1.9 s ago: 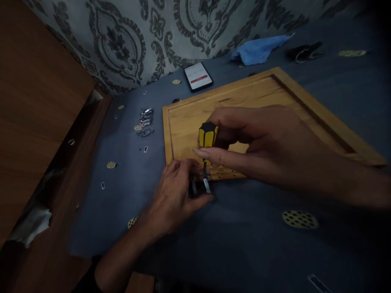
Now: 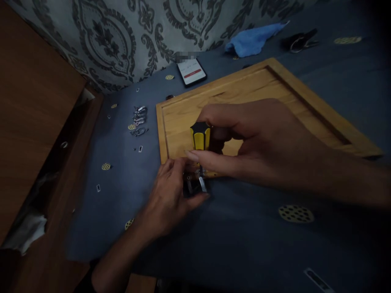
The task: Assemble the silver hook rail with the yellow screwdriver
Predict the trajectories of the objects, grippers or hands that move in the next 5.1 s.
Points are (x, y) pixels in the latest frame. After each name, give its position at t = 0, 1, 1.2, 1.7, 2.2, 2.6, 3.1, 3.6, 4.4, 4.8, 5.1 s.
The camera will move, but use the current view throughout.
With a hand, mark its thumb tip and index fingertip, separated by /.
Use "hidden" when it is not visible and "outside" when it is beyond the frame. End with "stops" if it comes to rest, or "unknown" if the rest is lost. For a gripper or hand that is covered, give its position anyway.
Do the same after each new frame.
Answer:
yellow and black screwdriver: (200, 146) (201, 156) (204, 157) (206, 141) (201, 147) (204, 148) (214, 141) (209, 144) (203, 150) stops
right hand: (185, 149)/(212, 152) (192, 160)/(206, 169) (184, 156)/(212, 159) (181, 142)/(206, 147) (186, 150)/(210, 156) (190, 150)/(193, 160) (183, 139)/(210, 142) (181, 143)/(206, 146) (186, 151)/(197, 156) (186, 151)/(201, 154) (185, 152)/(203, 155)

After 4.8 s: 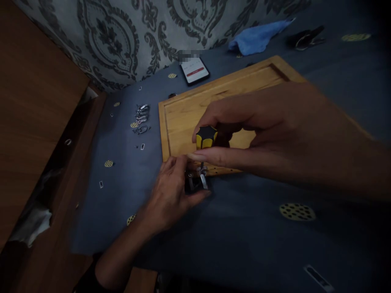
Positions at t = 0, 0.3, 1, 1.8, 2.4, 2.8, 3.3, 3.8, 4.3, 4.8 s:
right hand: (189, 147)/(204, 150) (187, 148)/(206, 151) (189, 143)/(216, 152) (180, 156)/(211, 153) (189, 156)/(200, 162) (186, 151)/(212, 152) (189, 136)/(213, 141) (186, 145)/(210, 141) (190, 149)/(205, 154) (178, 156)/(214, 148)

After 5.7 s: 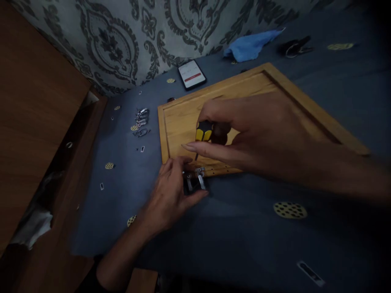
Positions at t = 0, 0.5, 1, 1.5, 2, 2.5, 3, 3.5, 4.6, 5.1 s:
yellow and black screwdriver: (202, 139) (177, 130) (175, 144) stops
left hand: (202, 189)/(191, 163) (204, 191)/(194, 171) (204, 190)/(195, 171) (204, 190)/(196, 168) (202, 189)/(196, 167) (200, 187)/(193, 165) (203, 190)/(194, 169) (203, 192)/(194, 166) (204, 191)/(197, 169) (168, 152)/(167, 145)
right hand: (184, 141)/(208, 140) (180, 137)/(179, 138) unknown

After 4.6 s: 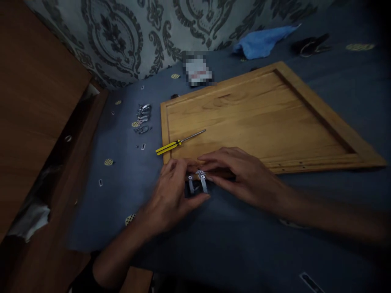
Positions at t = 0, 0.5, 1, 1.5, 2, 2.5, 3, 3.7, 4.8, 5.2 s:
yellow and black screwdriver: (178, 143) (179, 142) (157, 136) (186, 146) (193, 152) (191, 155) (192, 154) (189, 155) (189, 155) (185, 154)
left hand: (206, 192)/(200, 170) (171, 150)/(171, 143) (155, 134)/(150, 130) (187, 136)/(183, 128) (198, 146)/(194, 139) (205, 155)/(196, 145) (201, 154)/(207, 125) (193, 154)/(195, 121) (198, 156)/(193, 125) (188, 152)/(191, 130)
right hand: (209, 172)/(198, 160) (207, 171)/(198, 159) (208, 172)/(199, 165) (208, 171)/(203, 166) (209, 171)/(203, 167) (208, 171)/(201, 165) (208, 171)/(202, 166) (209, 171)/(202, 166) (208, 172)/(200, 168) (211, 171)/(202, 170)

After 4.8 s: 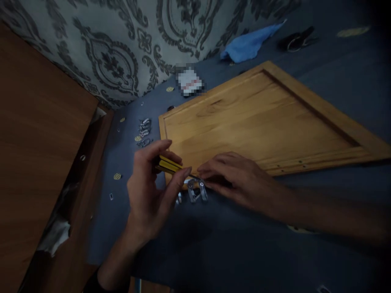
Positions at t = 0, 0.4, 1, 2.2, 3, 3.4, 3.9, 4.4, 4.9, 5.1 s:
yellow and black screwdriver: (177, 169) (176, 167) (178, 170) (181, 173) (183, 172) (168, 168) (174, 172) (178, 172) (183, 170) (177, 167)
left hand: (186, 169)/(173, 145) (178, 166)/(176, 147) (177, 168)/(175, 148) (183, 176)/(179, 151) (182, 175)/(176, 153) (172, 167)/(161, 146) (179, 173)/(169, 150) (181, 173)/(172, 150) (189, 172)/(188, 146) (184, 168)/(174, 139)

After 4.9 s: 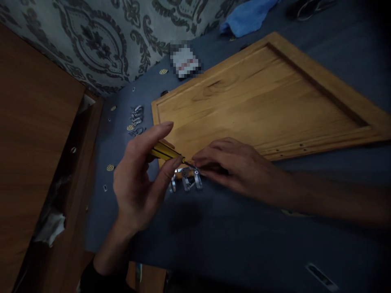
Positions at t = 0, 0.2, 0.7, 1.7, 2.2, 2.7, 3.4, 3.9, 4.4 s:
yellow and black screwdriver: (172, 155) (165, 151) (167, 158) (173, 157) (171, 157) (158, 159) (170, 161) (173, 158) (166, 159)
left hand: (180, 157)/(176, 126) (175, 153)/(159, 117) (175, 159)/(160, 128) (181, 164)/(178, 126) (183, 161)/(174, 127) (172, 165)/(150, 134) (180, 166)/(171, 132) (177, 166)/(177, 132) (173, 160)/(157, 129)

